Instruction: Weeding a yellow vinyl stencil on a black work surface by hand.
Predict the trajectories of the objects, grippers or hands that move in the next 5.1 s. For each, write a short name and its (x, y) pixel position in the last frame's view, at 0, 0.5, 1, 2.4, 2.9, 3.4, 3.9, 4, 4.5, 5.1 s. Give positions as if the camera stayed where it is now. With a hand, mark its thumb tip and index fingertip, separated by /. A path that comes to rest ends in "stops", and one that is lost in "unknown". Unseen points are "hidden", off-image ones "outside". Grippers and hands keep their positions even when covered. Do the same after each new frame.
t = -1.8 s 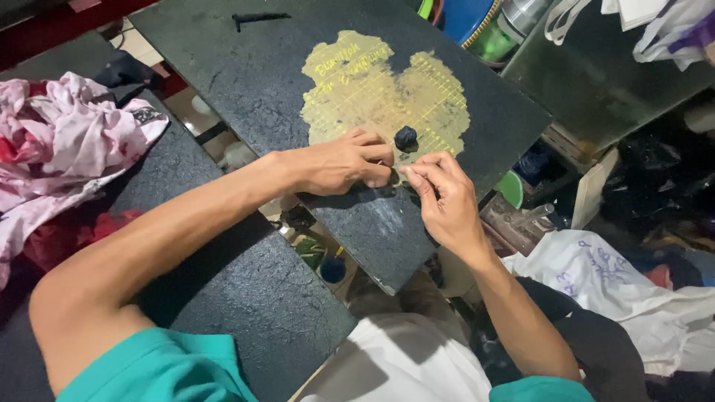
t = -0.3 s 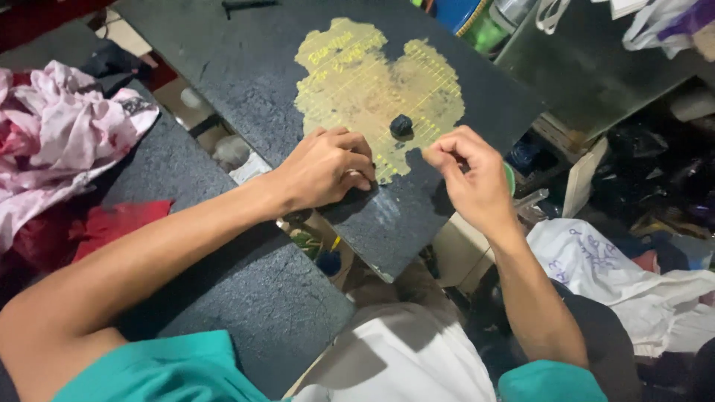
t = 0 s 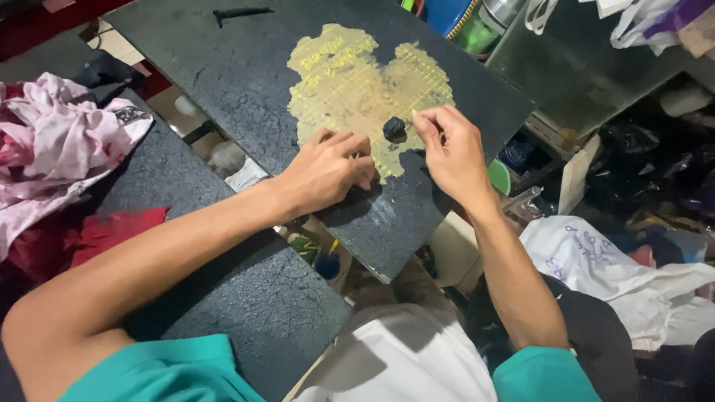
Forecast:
black ball of peeled coating: (394, 130) (394, 130) (398, 117) (410, 129) (429, 147) (454, 131) (448, 102) (444, 97) (406, 106) (352, 94)
left hand: (368, 176)/(362, 176) (368, 163)/(368, 175) (399, 134)/(405, 115) (425, 139)/(420, 110) (423, 153)/(422, 134) (418, 127)/(445, 128) (401, 117)/(415, 98) (327, 118)/(353, 117) (301, 135)/(304, 143) (297, 141)/(307, 131)
right hand: (416, 116)/(413, 126) (416, 117)/(411, 125) (413, 123)/(405, 110) (405, 158)/(421, 108) (442, 145)/(436, 120) (437, 138)/(458, 106) (460, 99)/(459, 69) (457, 90)/(453, 71) (409, 95)/(396, 82) (340, 97)/(342, 83)

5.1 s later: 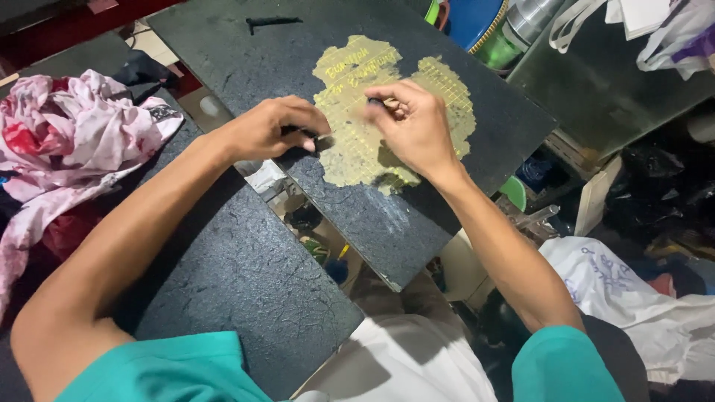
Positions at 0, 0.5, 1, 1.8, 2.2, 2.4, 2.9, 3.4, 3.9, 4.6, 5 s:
black ball of peeled coating: (377, 105) (376, 120) (375, 133) stops
left hand: (319, 147)/(329, 138) (326, 143)/(318, 140) (324, 142)/(313, 146) (327, 154)/(326, 155) (321, 154)/(314, 152) (316, 161)/(319, 146) (319, 155)/(316, 154) (321, 141)/(301, 128) (312, 142)/(302, 146) (317, 141)/(304, 136) (315, 136)/(301, 132)
right hand: (364, 107)/(367, 94) (360, 127)/(360, 122) (384, 114)/(383, 121) (357, 120)/(354, 118) (341, 157)/(333, 153) (345, 146)/(337, 138) (342, 117)/(334, 109) (330, 116)/(323, 115) (316, 120)/(328, 120) (313, 117)/(322, 117) (317, 111)/(325, 116)

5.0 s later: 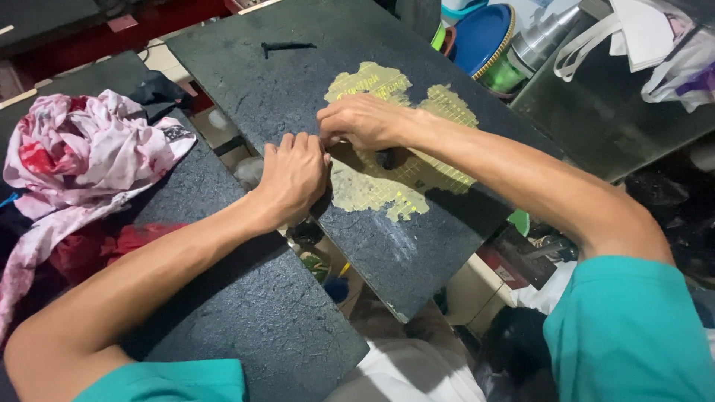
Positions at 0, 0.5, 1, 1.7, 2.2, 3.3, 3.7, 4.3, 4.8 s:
left hand: (326, 159)/(312, 154) (288, 120)/(290, 129) (294, 122)/(295, 131) (290, 114)/(290, 125) (279, 105)/(285, 118) (276, 104)/(284, 115) (282, 106)/(285, 115) stops
right hand: (329, 134)/(337, 139) (328, 157)/(329, 152) (321, 140)/(323, 145) (316, 146)/(323, 146) (321, 137)/(312, 136) (318, 134)/(307, 143) (312, 158)/(318, 153) (319, 159)/(320, 155) (320, 157)/(325, 155)

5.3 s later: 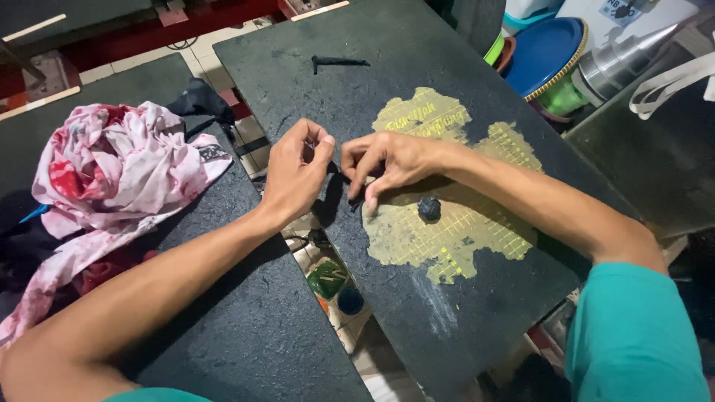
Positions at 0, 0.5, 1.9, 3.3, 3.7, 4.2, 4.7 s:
left hand: (325, 138)/(325, 146) (330, 140)/(327, 146) (348, 152)/(349, 156) (371, 220)/(365, 219) (378, 231)/(364, 227) (371, 227)/(364, 222) (371, 229)/(365, 223)
right hand: (364, 206)/(357, 197) (355, 189)/(363, 189) (351, 188)/(350, 186) (357, 174)/(350, 181) (364, 189)/(361, 182) (353, 178)/(354, 176) (349, 174)/(352, 174)

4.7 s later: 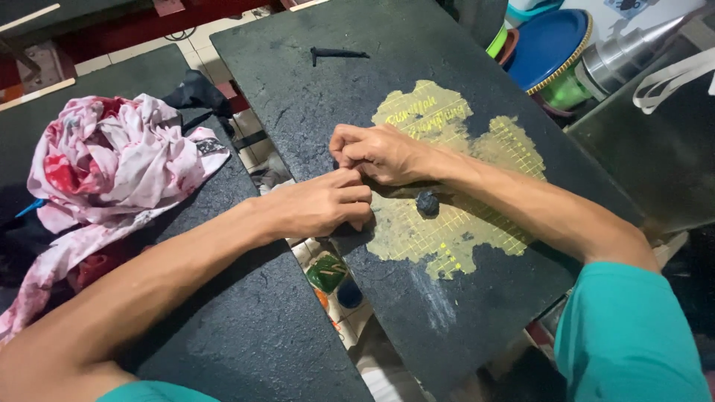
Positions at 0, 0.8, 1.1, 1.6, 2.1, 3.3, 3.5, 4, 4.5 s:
left hand: (370, 225)/(364, 219) (362, 221)/(372, 211) (361, 217)/(360, 214) (351, 205)/(348, 211) (361, 209)/(355, 209) (344, 205)/(350, 207) (344, 203)/(347, 206) (350, 209)/(348, 206) (355, 209)/(349, 204)
right hand: (349, 169)/(351, 169) (355, 169)/(354, 172) (368, 188)/(345, 173) (351, 171)/(352, 172) (349, 168)/(351, 166) (346, 161)/(350, 164) (349, 159)/(349, 163) (346, 167)/(349, 168) (363, 181)/(349, 183)

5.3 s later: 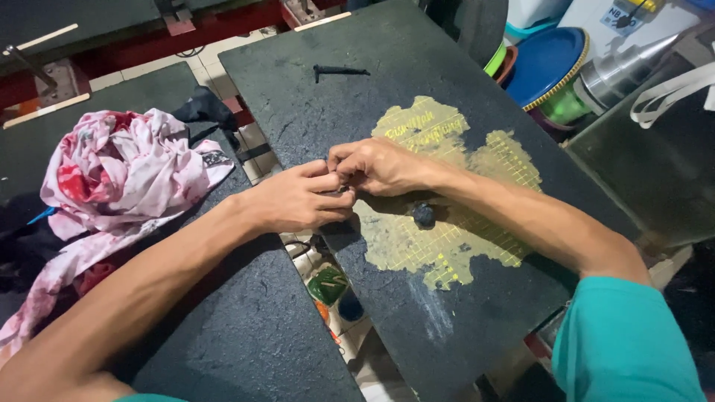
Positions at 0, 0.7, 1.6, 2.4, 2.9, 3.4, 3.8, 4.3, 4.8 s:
scrap of peeled black coating: (344, 186) hidden hidden hidden (341, 187) (343, 182) (326, 133) (382, 162) (420, 200)
left hand: (343, 210)/(342, 212) (334, 212)/(347, 213) (344, 207)/(329, 209) (356, 204)/(335, 198) (339, 209)/(327, 191) (338, 209)/(323, 205) (330, 151)/(310, 157) (372, 171)/(380, 160) (418, 190)/(426, 193)
right hand: (349, 183)/(347, 188) (345, 179)/(347, 184) (345, 176)/(343, 182) (345, 181)/(344, 185) (357, 203)/(337, 183) (347, 184)/(340, 182) (334, 148)/(333, 138) (389, 165)/(378, 156) (438, 195)/(431, 195)

